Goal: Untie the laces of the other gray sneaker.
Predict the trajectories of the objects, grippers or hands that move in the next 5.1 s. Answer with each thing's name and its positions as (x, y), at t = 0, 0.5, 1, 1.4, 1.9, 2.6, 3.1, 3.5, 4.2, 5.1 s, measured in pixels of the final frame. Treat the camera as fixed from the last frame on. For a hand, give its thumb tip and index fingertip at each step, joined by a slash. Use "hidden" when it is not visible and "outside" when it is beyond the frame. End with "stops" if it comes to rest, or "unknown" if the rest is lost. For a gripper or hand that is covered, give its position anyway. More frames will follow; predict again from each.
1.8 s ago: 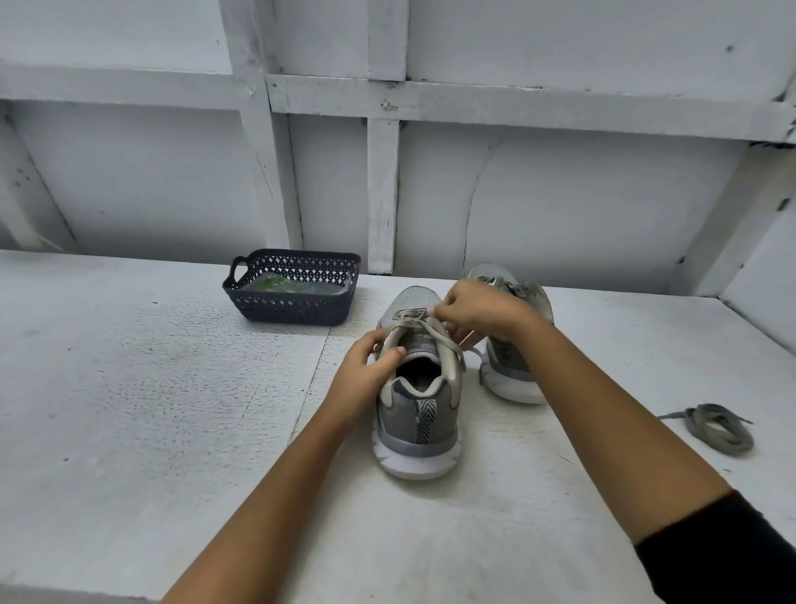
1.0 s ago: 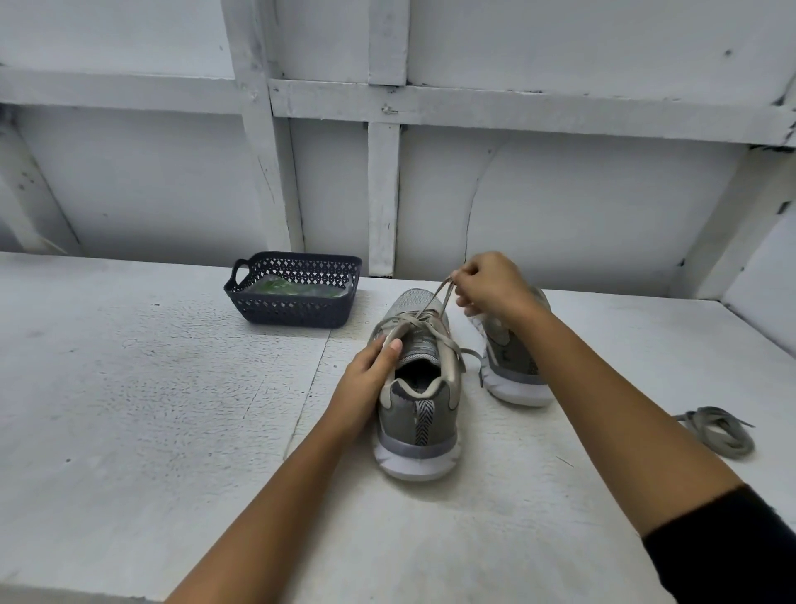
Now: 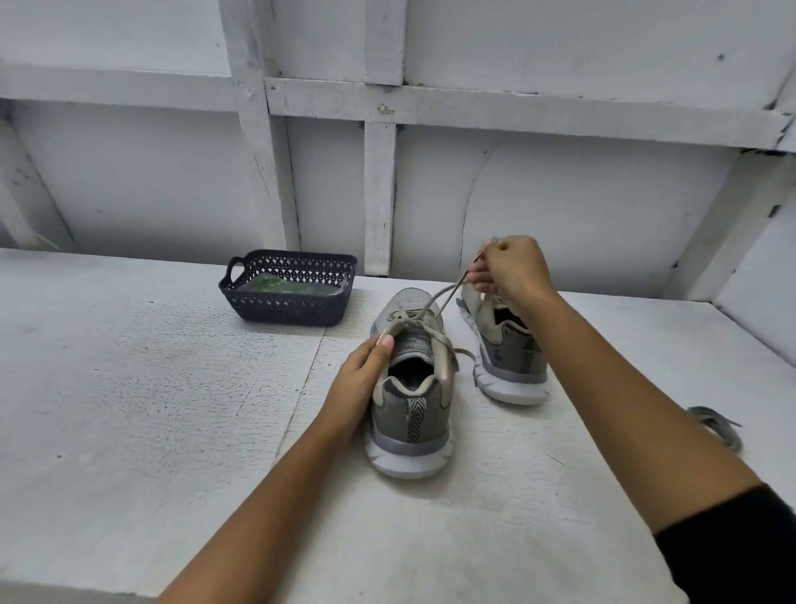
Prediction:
gray shoelace: (429, 316) (432, 320) (418, 319) (416, 319) (410, 315) (400, 315) (399, 316) (410, 321) (407, 317) (411, 324)
left hand: (390, 336)/(406, 329) (392, 336)/(404, 328) (389, 317)/(412, 317) (399, 318)/(398, 322) (404, 283)/(399, 284) (365, 286)/(373, 294) (360, 278)/(367, 285) (397, 299)/(386, 332) (311, 322)/(340, 292) (407, 342)/(401, 318)
right hand: (488, 240)/(476, 257) (474, 266)/(466, 282) (433, 310)/(433, 326) (431, 319)/(433, 331) (428, 319)/(429, 334) (428, 321)/(431, 335) (428, 321)/(429, 335) (431, 322)/(432, 336) (439, 302)/(435, 301) (422, 333)/(425, 333)

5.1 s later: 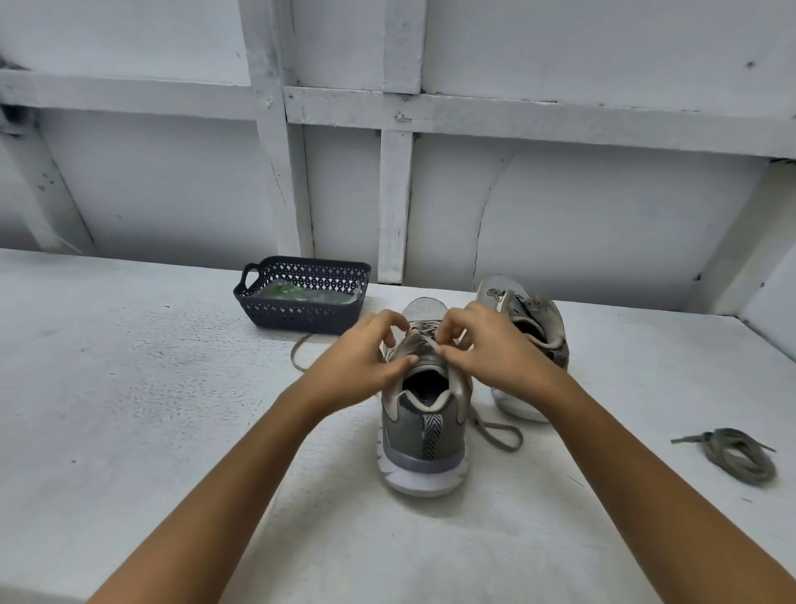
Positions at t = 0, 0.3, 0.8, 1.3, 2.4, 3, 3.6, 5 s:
left hand: (420, 355)/(414, 330) (417, 361)/(412, 333) (412, 360)/(413, 333) (411, 357)/(414, 332) (410, 361)/(415, 340) (407, 354)/(408, 334) (408, 355)/(411, 335) (426, 282)/(424, 288)
right hand: (435, 345)/(439, 346) (435, 326)/(433, 340) (448, 308)/(454, 328) (446, 292)/(453, 315) (440, 310)/(452, 333) (440, 322)/(447, 337) (451, 320)/(451, 330) (447, 332)/(447, 354)

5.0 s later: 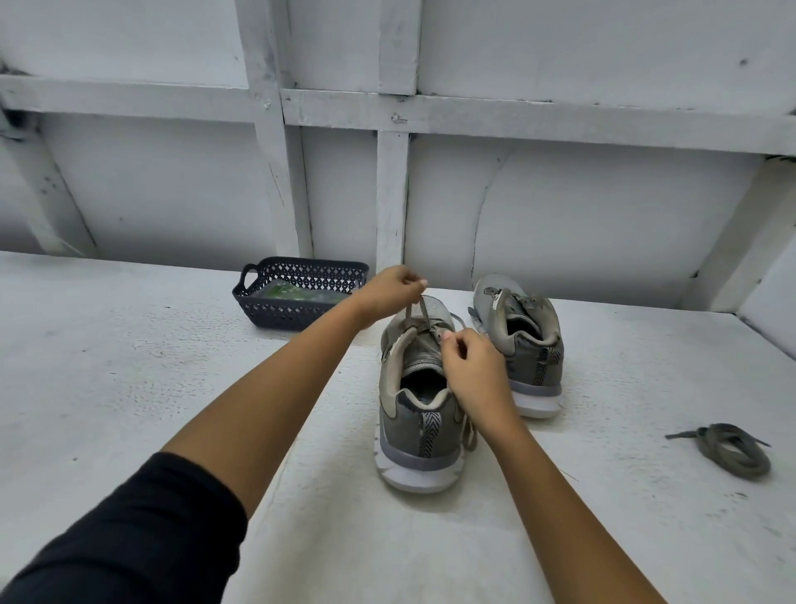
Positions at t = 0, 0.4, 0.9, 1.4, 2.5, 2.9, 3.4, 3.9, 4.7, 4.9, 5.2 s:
gray shoelace: (427, 324) (422, 328) (414, 322) (418, 325) (426, 328) (408, 323) (420, 327) (417, 325) (427, 332) stops
left hand: (423, 280)/(421, 286) (403, 321)/(402, 336) (380, 276)/(389, 297) (401, 305)/(404, 315) (410, 319)/(411, 333) (358, 273)/(362, 282) (398, 313)/(399, 326) (355, 325)/(361, 326) (418, 334)/(421, 325) (413, 343)/(407, 322) (416, 349)/(411, 326)
right hand: (444, 329)/(443, 351) (444, 330)/(444, 351) (445, 331)/(446, 354) (447, 332)/(448, 356) (447, 329)/(449, 358) (447, 331)/(451, 361) (443, 330)/(445, 354) (453, 311)/(440, 302) (432, 340)/(432, 346) (439, 308)/(441, 318) (438, 321)/(436, 328)

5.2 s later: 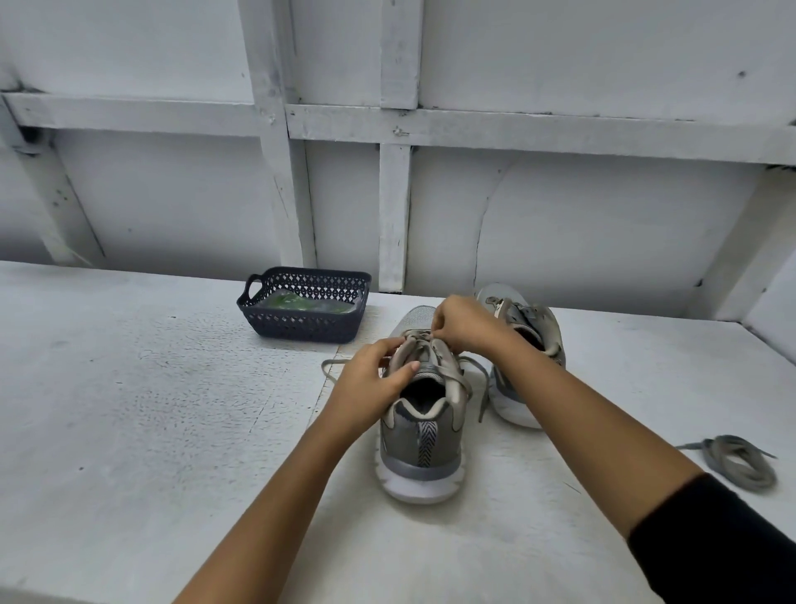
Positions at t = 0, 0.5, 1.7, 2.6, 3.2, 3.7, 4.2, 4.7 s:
gray shoelace: (427, 342) (427, 340) (433, 334) (436, 337) (439, 334) (442, 338) (427, 338) (428, 339)
left hand: (416, 361)/(412, 338) (407, 379)/(414, 342) (413, 360)/(410, 343) (412, 359)/(409, 346) (410, 360)/(409, 346) (405, 350)/(409, 346) (412, 336)/(416, 338) (412, 339)/(415, 342)
right hand: (439, 332)/(437, 340) (441, 317)/(443, 323) (445, 322)/(447, 335) (459, 286)/(462, 309) (447, 302)/(460, 324) (484, 256)/(476, 269) (438, 330)/(433, 355) (441, 334)/(437, 355)

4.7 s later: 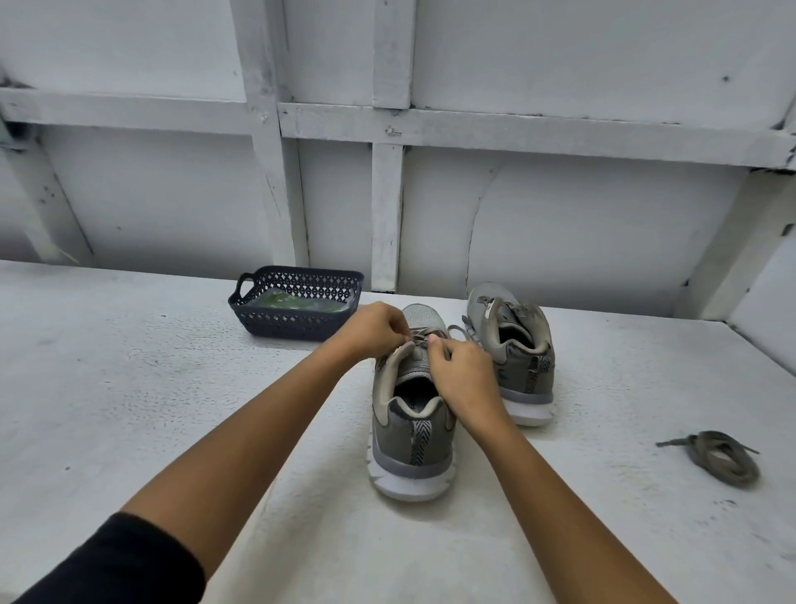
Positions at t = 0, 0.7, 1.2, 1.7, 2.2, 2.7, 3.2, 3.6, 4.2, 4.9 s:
gray shoelace: (420, 336) (419, 329) (412, 327) (414, 333) (403, 330) (413, 334) (410, 333) (416, 331) (415, 332) (418, 338)
left hand: (404, 336)/(407, 339) (395, 282)/(390, 289) (382, 303)/(393, 315) (395, 330)/(386, 335) (350, 238)/(347, 259) (397, 320)/(396, 329) (386, 308)/(365, 303) (396, 329)/(389, 328) (411, 326)/(405, 328) (403, 354)/(400, 339)
right hand: (433, 331)/(430, 352) (436, 333)/(440, 367) (433, 333)/(439, 369) (435, 333)/(440, 369) (434, 334)/(438, 371) (432, 334)/(433, 369) (432, 335)/(440, 370) (451, 324)/(440, 316) (418, 315)/(424, 336) (431, 326)/(426, 329)

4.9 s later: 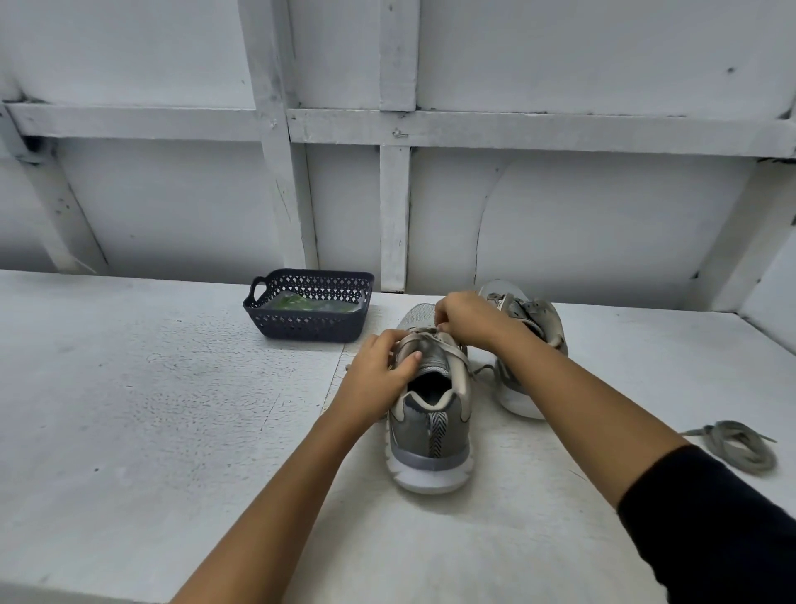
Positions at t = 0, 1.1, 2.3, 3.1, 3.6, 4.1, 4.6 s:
gray shoelace: (430, 338) (430, 333) (436, 328) (444, 327) (439, 329) (436, 330) (430, 327)
left hand: (418, 353)/(414, 338) (413, 350)/(417, 336) (413, 349)/(420, 335) (414, 349)/(421, 335) (418, 346)/(421, 335) (392, 326)/(405, 331) (412, 334)/(411, 334)
right hand: (444, 325)/(438, 328) (446, 327)/(448, 338) (456, 300)/(450, 309) (486, 241)/(482, 245) (459, 307)/(454, 324) (446, 290)/(451, 319) (440, 335)/(440, 334)

